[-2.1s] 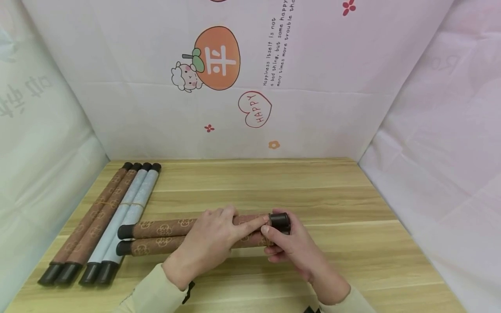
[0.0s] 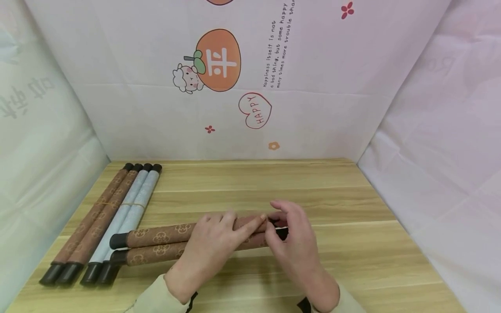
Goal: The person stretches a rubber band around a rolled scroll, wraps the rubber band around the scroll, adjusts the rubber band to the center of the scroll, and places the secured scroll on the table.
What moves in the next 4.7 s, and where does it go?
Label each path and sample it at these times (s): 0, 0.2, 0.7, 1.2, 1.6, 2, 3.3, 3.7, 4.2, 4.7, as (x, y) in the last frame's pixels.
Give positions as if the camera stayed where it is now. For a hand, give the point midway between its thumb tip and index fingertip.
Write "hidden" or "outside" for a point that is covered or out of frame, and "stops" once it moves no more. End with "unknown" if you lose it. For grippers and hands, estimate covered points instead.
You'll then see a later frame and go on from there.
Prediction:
brown patterned rolled scroll: (200, 238) (199, 238) (195, 238) (203, 237) (210, 238) (211, 240) (219, 241) (227, 240) (230, 237) (230, 237)
left hand: (253, 223) (248, 224) (245, 225) (246, 229) (246, 230) (248, 231) (256, 237) (239, 234) (222, 234) (213, 237)
right hand: (277, 214) (282, 213) (269, 227) (273, 230) (273, 233) (270, 236) (262, 240) (270, 242) (272, 238) (274, 236)

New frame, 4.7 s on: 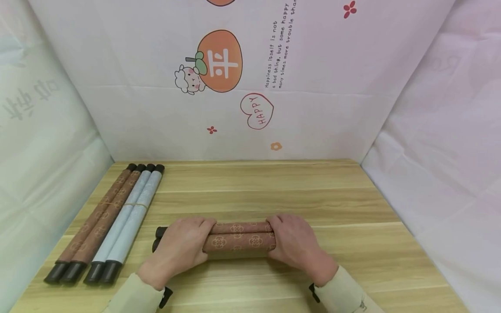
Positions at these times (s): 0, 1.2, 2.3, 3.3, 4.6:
right hand: (275, 237) (285, 233) (276, 235) (263, 240) (278, 231)

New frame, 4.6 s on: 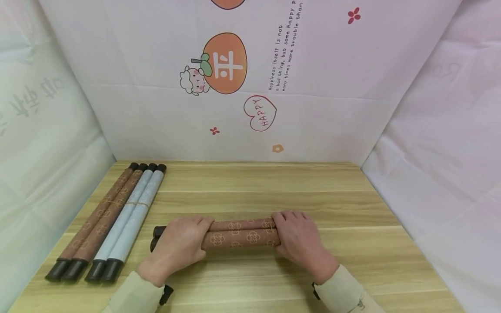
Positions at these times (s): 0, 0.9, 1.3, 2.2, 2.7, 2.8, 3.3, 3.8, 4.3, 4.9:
brown patterned rolled scroll: (232, 234) (235, 236) (236, 236) (242, 240) (242, 241) (242, 241) (237, 240) (239, 240) stops
thin tan rubber band: (272, 231) hidden hidden hidden hidden hidden (272, 234) (271, 236) (268, 237) (264, 237)
left hand: (211, 236) (216, 237) (218, 238) (222, 241) (223, 243) (223, 243) (219, 241) (221, 241) stops
right hand: (280, 233) (275, 235) (272, 236) (262, 241) (257, 242) (257, 242) (272, 239) (279, 241) (276, 243) (271, 243)

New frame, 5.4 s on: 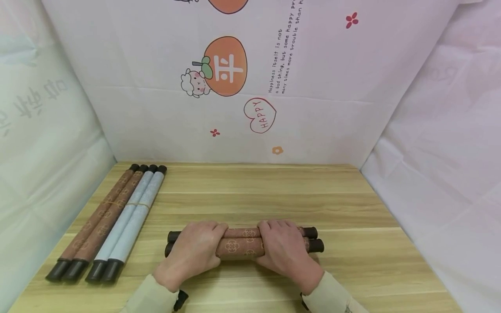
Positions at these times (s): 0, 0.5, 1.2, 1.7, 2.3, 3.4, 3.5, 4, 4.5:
right hand: (263, 244) (257, 245) (251, 248) (261, 243) (272, 241) (269, 241) (269, 242) (263, 245) (256, 245)

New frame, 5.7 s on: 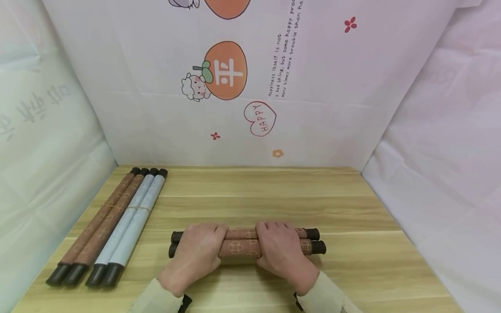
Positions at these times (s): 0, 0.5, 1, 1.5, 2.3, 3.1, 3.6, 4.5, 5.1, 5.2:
brown patterned rolled scroll: (247, 243) (249, 244) (250, 243) (246, 242) (247, 245) (245, 249) (246, 249) (240, 247) (233, 239) (230, 237)
thin tan rubber band: (256, 240) (255, 240) (254, 240) (252, 240) (252, 242) (251, 246) (248, 245) (248, 245) (239, 235) (236, 232)
left hand: (225, 242) (227, 244) (228, 243) (224, 243) (225, 245) (225, 251) (230, 254) (227, 253) (219, 246) (216, 243)
right hand: (264, 247) (257, 249) (252, 247) (257, 245) (253, 247) (258, 252) (262, 251) (257, 245) (261, 231) (263, 227)

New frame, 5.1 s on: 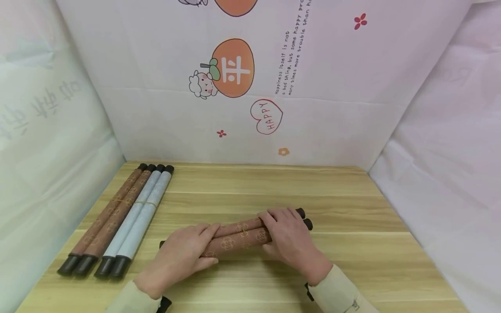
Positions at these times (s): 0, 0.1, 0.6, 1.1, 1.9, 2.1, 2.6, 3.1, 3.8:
brown patterned rolled scroll: (238, 237) (234, 234) (212, 215) (188, 205) (164, 211) (163, 212) stops
thin tan rubber band: (243, 232) (241, 229) (217, 210) (192, 199) (168, 202) stops
left hand: (224, 242) (221, 240) (203, 225) (183, 218) (166, 218) (166, 219) (170, 222) (174, 224) (174, 223)
right hand: (266, 229) (268, 225) (279, 219) (281, 221) (280, 226) (280, 227) stops

